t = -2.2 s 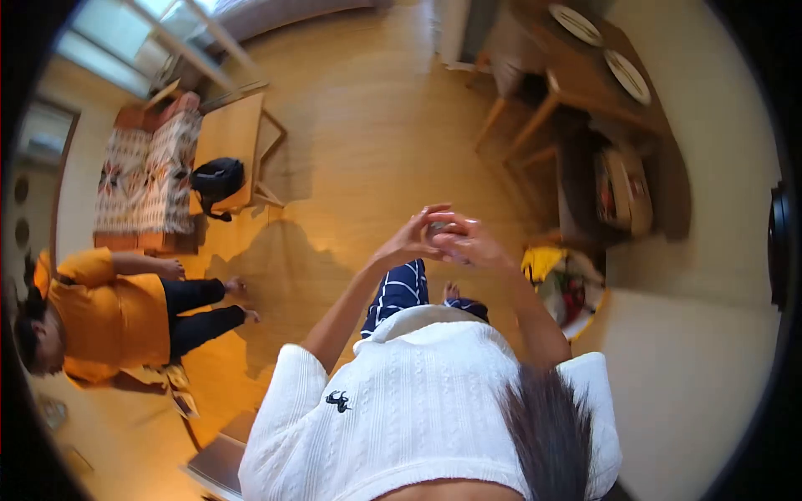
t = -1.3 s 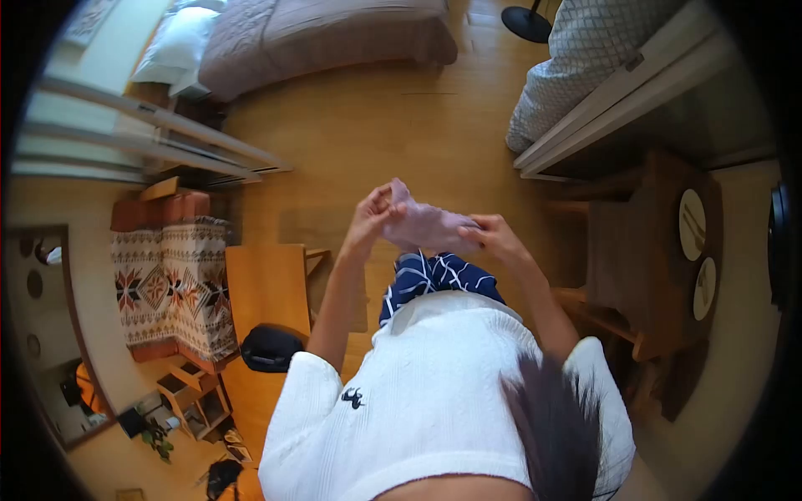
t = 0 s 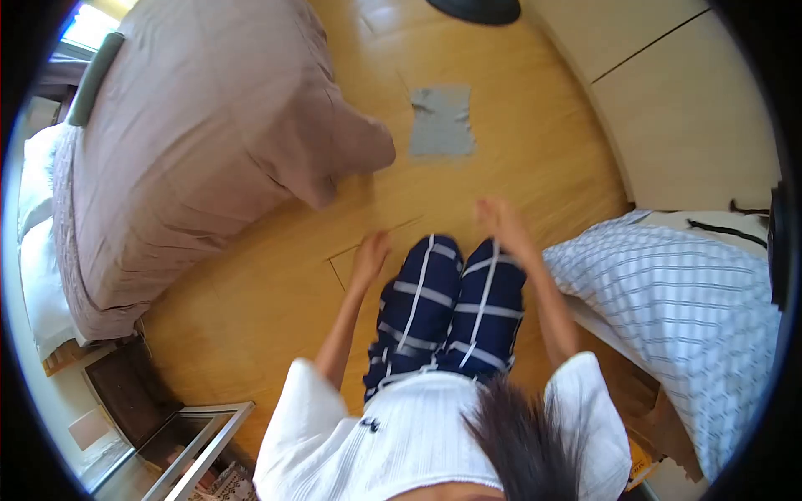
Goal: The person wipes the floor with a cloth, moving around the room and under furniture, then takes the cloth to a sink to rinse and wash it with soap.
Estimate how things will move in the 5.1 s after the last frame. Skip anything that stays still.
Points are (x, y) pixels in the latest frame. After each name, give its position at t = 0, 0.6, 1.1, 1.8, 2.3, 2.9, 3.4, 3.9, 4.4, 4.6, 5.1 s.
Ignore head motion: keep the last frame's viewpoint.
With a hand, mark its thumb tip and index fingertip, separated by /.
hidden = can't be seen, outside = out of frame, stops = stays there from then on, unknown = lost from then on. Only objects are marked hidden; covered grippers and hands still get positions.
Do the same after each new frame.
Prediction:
grey and pink cleaning cloth: (441, 121) (470, 93) (356, 97) (479, 104) (593, 138) (500, 105) (558, 198) (507, 212) (511, 318) (465, 324) (325, 276)
left hand: (389, 242)/(383, 235) (377, 153)/(358, 154) (376, 163)/(358, 166) (375, 157)/(357, 161) (365, 168)/(351, 174) (385, 165)/(365, 160) (382, 169)/(363, 161) (379, 174)/(361, 167) (318, 291)/(324, 272) (292, 322)/(291, 303) (278, 354)/(260, 332)
right hand: (481, 210)/(481, 207) (467, 91)/(481, 77) (342, 115)/(339, 96) (458, 123)/(455, 100) (592, 139)/(602, 133) (476, 100)/(493, 95) (559, 179)/(568, 192) (497, 203)/(515, 190) (504, 304)/(526, 299) (453, 320)/(471, 300) (321, 293)/(316, 272)

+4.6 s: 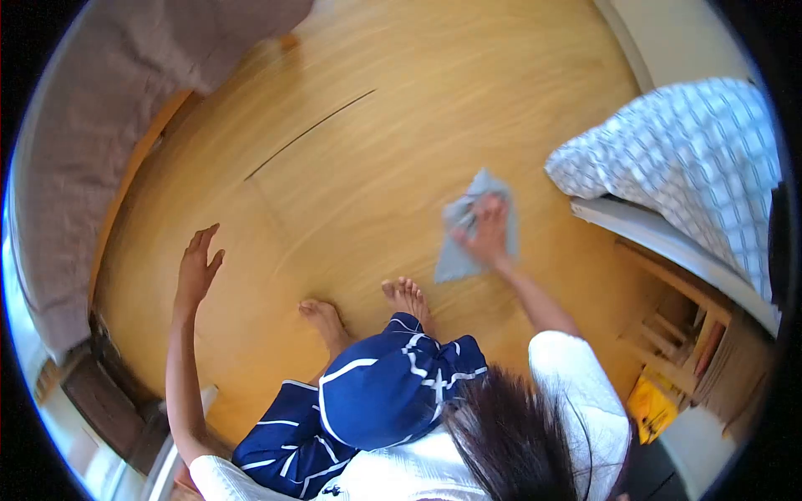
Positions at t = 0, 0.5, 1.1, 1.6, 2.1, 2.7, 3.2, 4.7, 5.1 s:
grey and pink cleaning cloth: (476, 228) (268, 177) (338, 47) (320, 84) (292, 202) (138, 240) (181, 178) (118, 310) (121, 303)
left hand: (220, 254)/(215, 225) (222, 309)/(198, 283) (238, 311)/(193, 282) (231, 320)/(192, 285) (167, 323)/(162, 332) (171, 323)/(163, 333) (174, 322)/(167, 331) (151, 355)/(152, 365) (149, 367)/(156, 379)
right hand: (456, 228)/(478, 197) (262, 209)/(251, 180) (309, 53)/(319, 31) (291, 99)/(304, 73) (292, 211)/(276, 186) (129, 257)/(127, 244) (170, 178)/(173, 156) (119, 314)/(109, 315) (117, 306)/(110, 300)

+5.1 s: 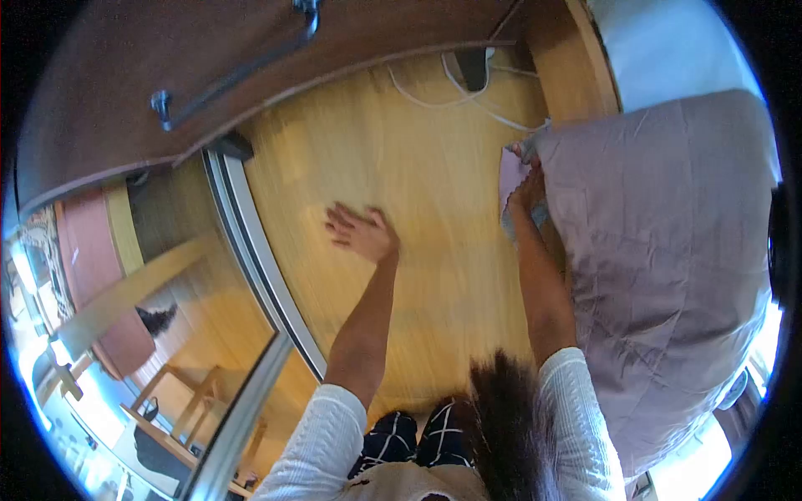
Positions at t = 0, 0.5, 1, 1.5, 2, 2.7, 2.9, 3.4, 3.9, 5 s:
grey and pink cleaning cloth: (520, 185) (496, 149) (468, 157) (439, 184) (474, 157) (505, 128) (507, 207) (460, 239) stops
white power cable: (461, 98) (461, 98) (461, 98) (461, 98) (461, 98) (461, 98) (461, 98) (441, 125) (487, 109) (406, 37)
right hand: (524, 164)/(544, 150) (492, 94)/(515, 67) (404, 145)/(412, 119) (449, 237)/(458, 213) (465, 147)/(486, 122) (506, 106)/(519, 86) (512, 192)/(533, 179) (459, 118)/(490, 110) (520, 79)/(530, 78) (489, 36)/(502, 35)

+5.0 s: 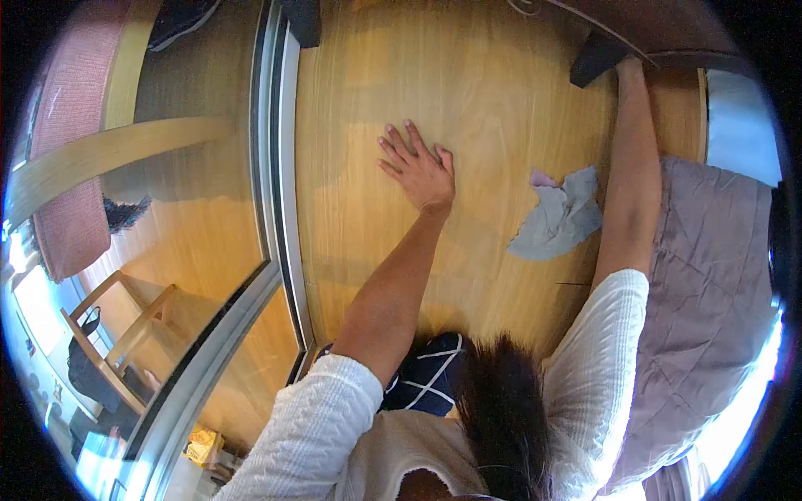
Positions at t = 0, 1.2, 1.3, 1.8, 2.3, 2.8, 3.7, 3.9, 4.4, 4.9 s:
grey and pink cleaning cloth: (555, 215) (498, 136) (504, 75) (453, 5) (414, 21) (378, 38) (462, 81) (317, 166) (394, 53) (545, 179)
white power cable: (526, 8) (606, 117) stops
left hand: (436, 146)/(406, 124) (355, 158)/(332, 136) (343, 156)/(321, 137) (344, 160)/(321, 138) (345, 158)/(323, 137) (346, 160)/(323, 140) (349, 272)/(328, 258) stops
right hand: (605, 48)/(615, 54) (482, 146)/(488, 108) (492, 73)/(507, 43) outside outside (353, 33)/(371, 13) (441, 57)/(475, 38) (303, 172)/(298, 141) (368, 41)/(395, 18) (541, 162)/(564, 143)

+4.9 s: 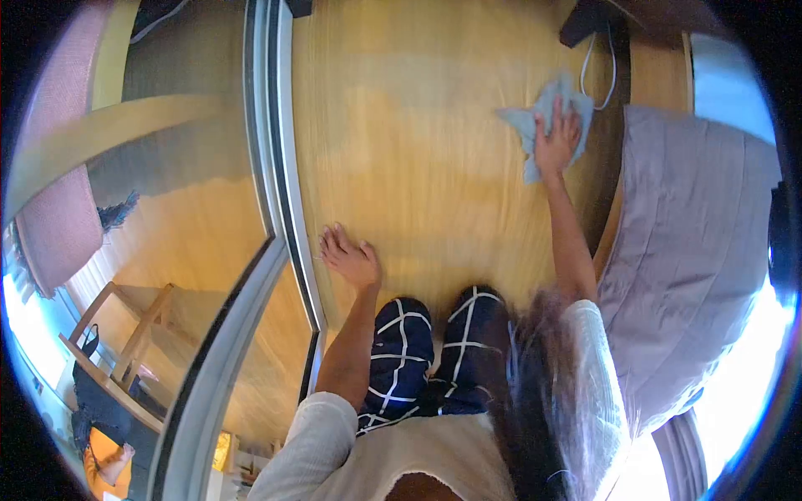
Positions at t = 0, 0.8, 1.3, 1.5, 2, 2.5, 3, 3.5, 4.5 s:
grey and pink cleaning cloth: (551, 128) (444, 149) (538, 295) (553, 319) (360, 293) (497, 285) (493, 288) (489, 291) (387, 330)
sliding glass door with metal frame: (194, 263) (194, 263) (194, 263) (194, 263) (177, 287) (178, 287) (207, 295) (225, 226) (234, 226)
left hand: (362, 239)/(336, 226) (366, 219)/(339, 209) (374, 244)/(357, 238) (386, 318)/(376, 313) (324, 358)/(309, 353) (324, 348)/(314, 347) (318, 408)/(267, 414) (276, 371)/(223, 376) (267, 345)/(211, 351)
right hand: (538, 117)/(559, 98) (410, 128)/(438, 98) (535, 292)/(547, 282) (551, 294)/(564, 290) (342, 304)/(336, 290) (490, 278)/(507, 263) unknown

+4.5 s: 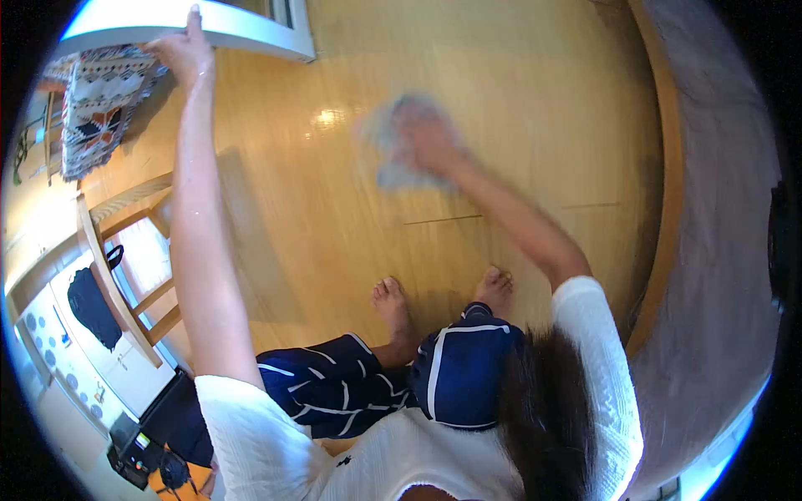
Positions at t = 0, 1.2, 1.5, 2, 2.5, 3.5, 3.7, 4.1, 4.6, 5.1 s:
grey and pink cleaning cloth: (407, 142) (373, 193) (592, 191) (304, 136) (258, 6) (225, 59) (223, 45) (170, 188) (157, 151) (164, 113)
sliding glass door with metal frame: (232, 18) (270, 38) outside stops
left hand: (201, 11)/(155, 34) (205, 47)/(167, 41) (216, 173)/(191, 171) (214, 153)/(199, 165) (213, 151)/(202, 160) (218, 153)/(204, 162) stops
right hand: (397, 152)/(394, 121) (372, 219)/(361, 199) (579, 188)/(601, 167) (291, 147)/(301, 106) (244, 9)/outside (226, 68)/(220, 51) (210, 43)/(208, 25) (166, 182)/(160, 181) (151, 169)/(148, 156) (170, 131)/(167, 128)

